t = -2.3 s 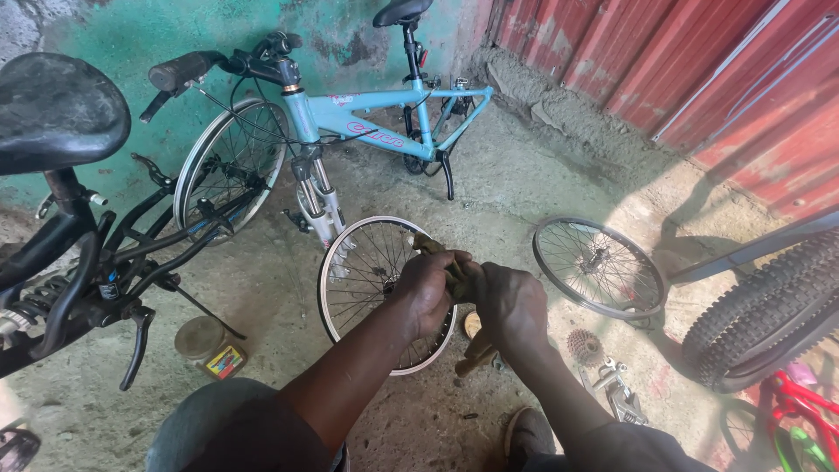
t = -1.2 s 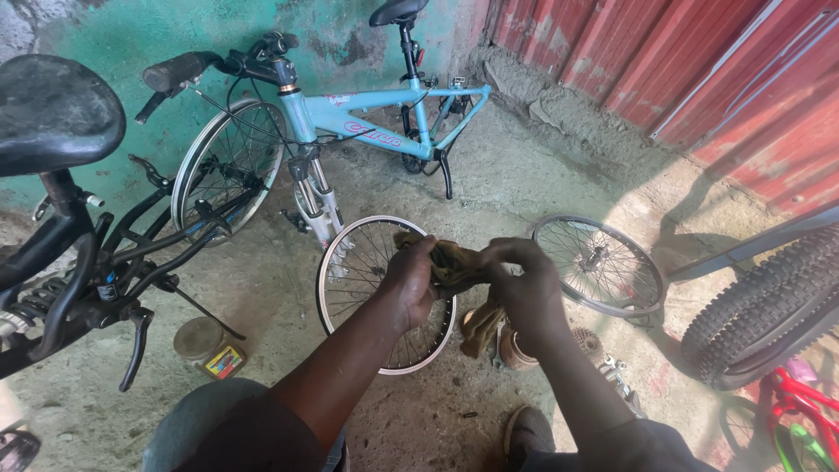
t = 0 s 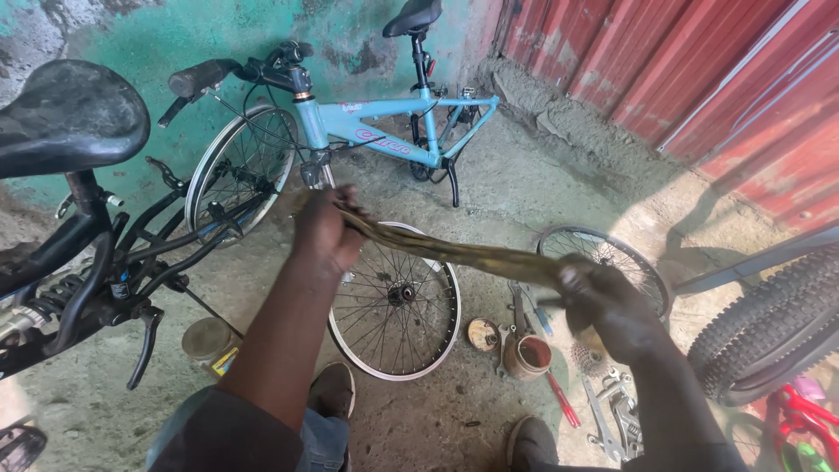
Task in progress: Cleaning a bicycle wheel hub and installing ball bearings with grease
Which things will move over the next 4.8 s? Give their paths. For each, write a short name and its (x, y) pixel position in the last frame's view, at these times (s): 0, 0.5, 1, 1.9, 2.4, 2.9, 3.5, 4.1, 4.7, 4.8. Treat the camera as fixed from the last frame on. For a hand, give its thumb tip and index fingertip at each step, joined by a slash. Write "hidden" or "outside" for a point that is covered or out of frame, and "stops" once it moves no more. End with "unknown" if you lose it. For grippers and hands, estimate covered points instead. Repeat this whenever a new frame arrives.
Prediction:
dirty yellow-brown rag: (452, 252) (480, 291) (470, 291) (487, 314) (498, 312) (475, 307) (448, 275) (452, 269) (487, 307) (484, 305)
small steel ball bearings: hidden (465, 272) (468, 276) (461, 290) hidden hidden hidden hidden hidden hidden
left hand: (344, 190)/(343, 191) (449, 238)/(472, 245) (451, 246)/(478, 256) (445, 258)/(472, 273) (453, 276)/(474, 293) (469, 277)/(482, 283) (465, 267)/(478, 275) (461, 259)/(482, 265) (448, 256)/(472, 265) (448, 254)/(472, 263)
right hand: (543, 257)/(526, 287) (509, 272)/(512, 281) (487, 293)/(504, 295) (527, 239)/(511, 263) (559, 217)/(527, 239) (486, 305)/(493, 291) (468, 298)/(470, 299) (471, 275)/(472, 275) (511, 253)/(523, 270) (496, 284)/(506, 271)

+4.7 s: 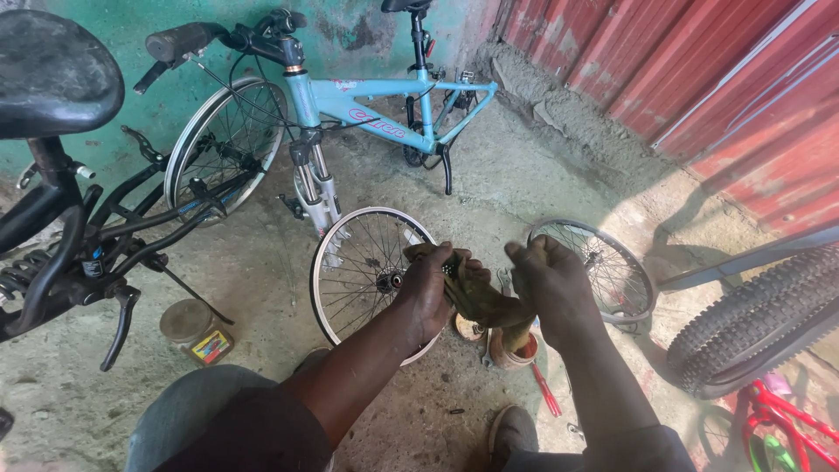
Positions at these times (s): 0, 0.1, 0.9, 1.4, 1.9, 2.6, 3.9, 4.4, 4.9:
dirty yellow-brown rag: (482, 299) (479, 297) (478, 298) (486, 295) (497, 299) (508, 289) (460, 271) (468, 275) (462, 261)
small steel ball bearings: hidden hidden (460, 281) (455, 284) (451, 287) (457, 286) hidden (496, 292) hidden
left hand: (444, 245)/(468, 255) (444, 243)/(468, 253) (452, 256)/(456, 266) (428, 245)/(428, 259) (438, 262)/(447, 274) (481, 294)/(475, 279) (473, 285)/(478, 266) (454, 251)/(470, 242) (463, 258)/(465, 250)
right hand: (511, 245)/(522, 264) (493, 276)/(503, 264) (493, 268)/(489, 267) (554, 244)/(523, 245) (570, 225)/(544, 230) (611, 216)/(569, 232) (487, 283)/(469, 286) (494, 270)/(490, 272) (486, 272)/(475, 274)

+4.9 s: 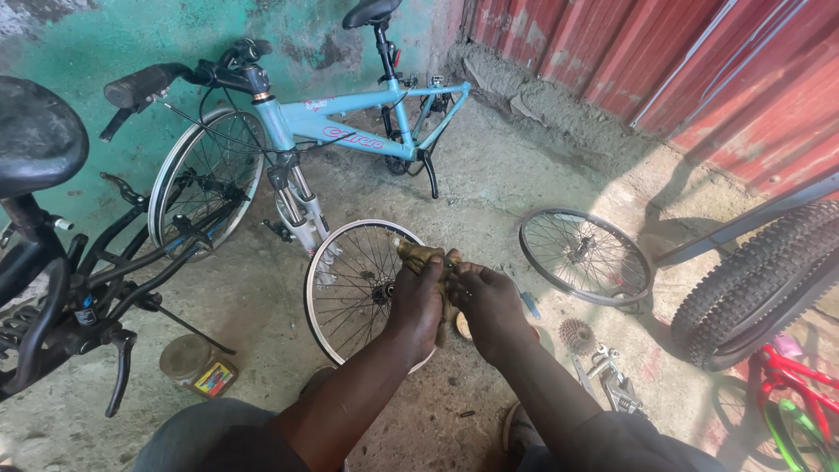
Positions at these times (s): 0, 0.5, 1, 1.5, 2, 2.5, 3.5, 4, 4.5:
dirty yellow-brown rag: (433, 262) (430, 262) (438, 272) (450, 263) (472, 327) (445, 365) (434, 423) stops
small steel ball bearings: hidden hidden hidden hidden hidden (511, 259) (444, 295) hidden hidden
left hand: (436, 259)/(440, 251) (440, 256)/(446, 254) (425, 234)/(439, 237) (402, 211)/(415, 219) (466, 258)/(477, 284) (437, 378)/(437, 366) (421, 254)/(466, 242) (409, 233)/(480, 223) (441, 222)/(491, 238)
right hand: (460, 270)/(451, 273) (454, 273)/(448, 275) (480, 268)/(466, 262) (474, 249)/(474, 261) (482, 272)/(477, 293) (506, 229)/(489, 237) (451, 278)/(443, 272) (450, 229)/(439, 192) (480, 233)/(484, 169)

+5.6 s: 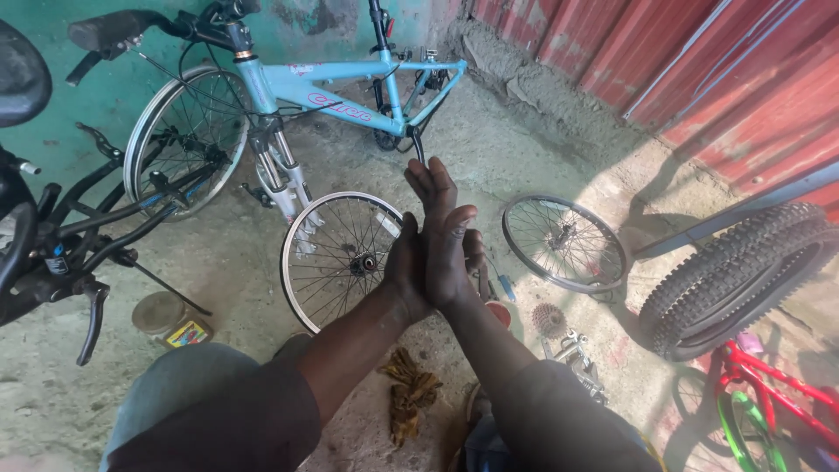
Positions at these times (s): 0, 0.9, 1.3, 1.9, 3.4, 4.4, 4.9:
silver-rimmed wheel with white reflector: (354, 267) (354, 267) (354, 267) (354, 267) (347, 279) (338, 276) (339, 277)
tan jar of red grease: (497, 316) (497, 316) (497, 316) (497, 316) (497, 316) (497, 316) (452, 262)
left hand: (409, 193)/(467, 202) (386, 192)/(444, 202) (378, 214)/(435, 204) (338, 189)/(410, 199) (267, 303)/(263, 301) (268, 303)/(269, 303) (252, 289)/(238, 279)
right hand: (475, 210)/(431, 157) (415, 176)/(447, 123) (551, 182)/(441, 102) (405, 242)/(387, 231) (444, 315)/(441, 315) (439, 308)/(447, 294) (469, 358)/(495, 323)

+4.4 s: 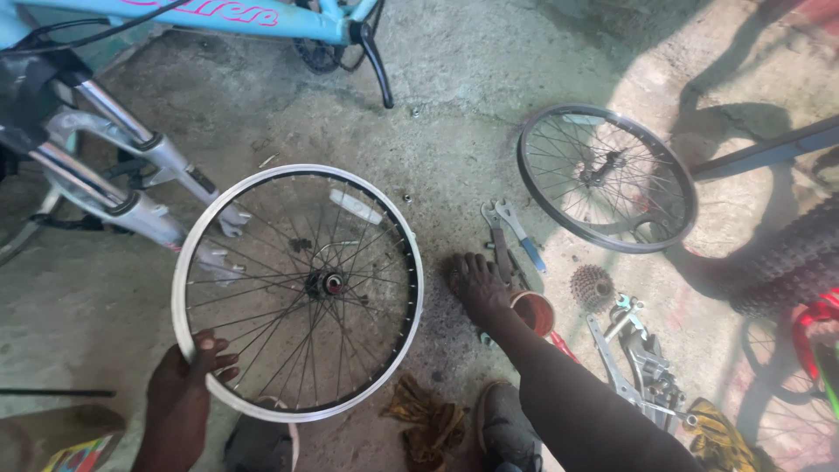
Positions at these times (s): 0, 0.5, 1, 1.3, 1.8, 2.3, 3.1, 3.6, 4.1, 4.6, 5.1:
silver-rimmed wheel with white reflector: (302, 291) (302, 296) (302, 296) (302, 296) (302, 296) (302, 296) (299, 295) (300, 292) (216, 149) hidden outside
tan jar of red grease: (530, 315) (518, 314) (420, 331) (392, 348) (389, 354) (335, 309) (492, 217) (470, 216) hidden hidden hidden
left hand: (208, 348)/(214, 339) (176, 334)/(148, 324) (333, 294)/(397, 323) (357, 320)/(396, 289) (374, 350)/(387, 288) (293, 315)/(308, 271) (196, 312)/(163, 318) (212, 330)/(224, 287) outside/(76, 195) outside/(264, 308) outside/(118, 267)
right hand: (453, 279)/(460, 258) (509, 344)/(536, 292) (449, 377)/(439, 325) (439, 366)/(436, 340) (387, 437)/(394, 432) (408, 367)/(398, 304) (472, 216)/(521, 186) (439, 225)/(494, 189) (298, 182)/(424, 125) unknown

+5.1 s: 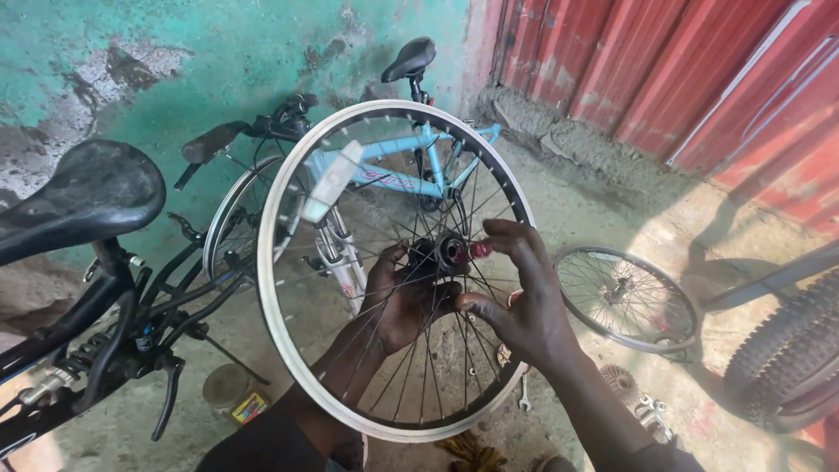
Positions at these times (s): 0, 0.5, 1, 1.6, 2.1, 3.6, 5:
silver-rimmed wheel with white reflector: (406, 267) (401, 277) (399, 274) (424, 284) (455, 291) (395, 273) (383, 274)
left hand: (404, 242)/(439, 255) (407, 257)/(441, 261) (404, 246)/(442, 254) (420, 238)/(460, 256) (448, 240)/(497, 265) (402, 228)/(446, 221) (392, 224)/(430, 213)
right hand: (451, 304)/(480, 247) (453, 314)/(473, 268) (454, 314)/(467, 277) (467, 289)/(511, 225) (488, 293)/(517, 233) (458, 318)/(464, 291) (488, 288)/(491, 227)

